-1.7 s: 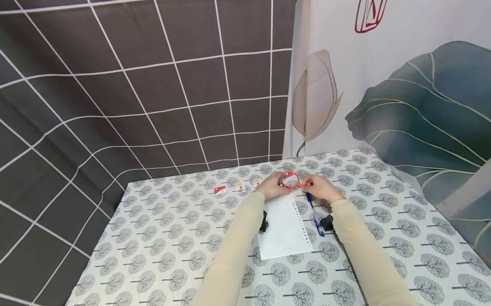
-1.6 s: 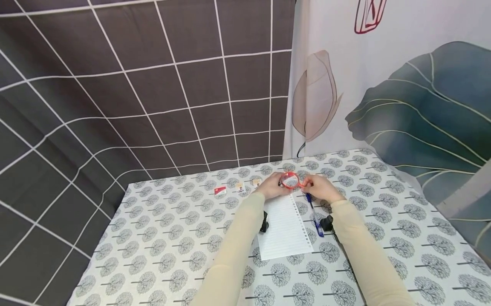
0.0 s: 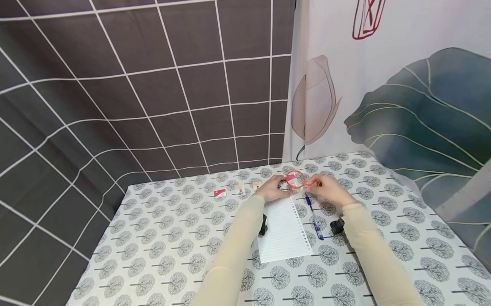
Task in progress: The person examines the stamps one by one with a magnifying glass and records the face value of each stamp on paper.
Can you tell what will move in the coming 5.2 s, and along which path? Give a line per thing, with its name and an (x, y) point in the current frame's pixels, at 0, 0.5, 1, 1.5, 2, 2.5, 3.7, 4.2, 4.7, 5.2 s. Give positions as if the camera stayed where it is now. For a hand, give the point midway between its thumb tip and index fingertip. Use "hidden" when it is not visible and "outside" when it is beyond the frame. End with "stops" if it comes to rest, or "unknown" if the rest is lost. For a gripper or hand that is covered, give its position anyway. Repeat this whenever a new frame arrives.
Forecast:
red magnifying glass: (301, 182) (328, 180) (361, 191) (363, 196) stops
blue ballpoint pen: (314, 217) (314, 217) (314, 217) (314, 217) (314, 217) (314, 217) (314, 217) (314, 217) (314, 217) (302, 218)
left hand: (293, 185) (292, 186) (292, 186) (294, 185) (291, 180) (261, 188) (271, 209) stops
right hand: (313, 189) (339, 188) (372, 202) unknown

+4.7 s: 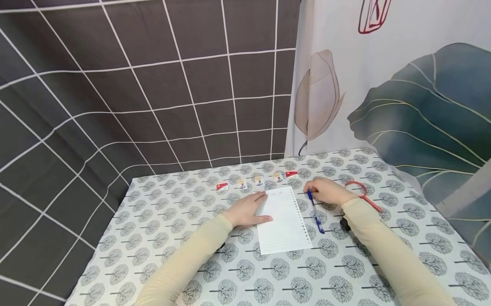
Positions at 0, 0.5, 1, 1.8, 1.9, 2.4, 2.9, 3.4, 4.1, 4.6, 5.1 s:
blue ballpoint pen: (315, 212) (303, 213) (293, 205) (295, 174) (297, 172) (306, 166) (322, 167) (315, 173) (302, 174) stops
right hand: (313, 194) (316, 201) (317, 205) (311, 193) (311, 191) (311, 186) (310, 183) (303, 186) (293, 186) stops

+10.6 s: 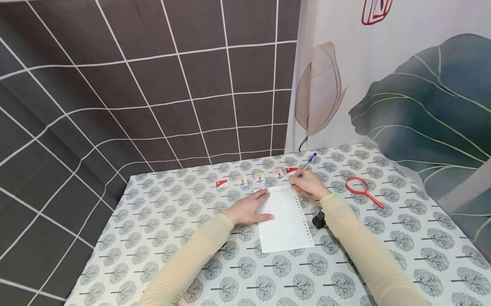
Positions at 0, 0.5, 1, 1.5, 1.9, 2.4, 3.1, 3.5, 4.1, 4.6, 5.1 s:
blue ballpoint pen: (304, 169) (304, 168) (303, 169) (303, 170) (305, 168) (315, 164) (319, 168) (319, 177) (323, 193) (328, 197) (331, 200)
right hand: (295, 181) (295, 182) (294, 181) (294, 183) (295, 180) (302, 173) (309, 171) (312, 173) (321, 180) (325, 186) (326, 189)

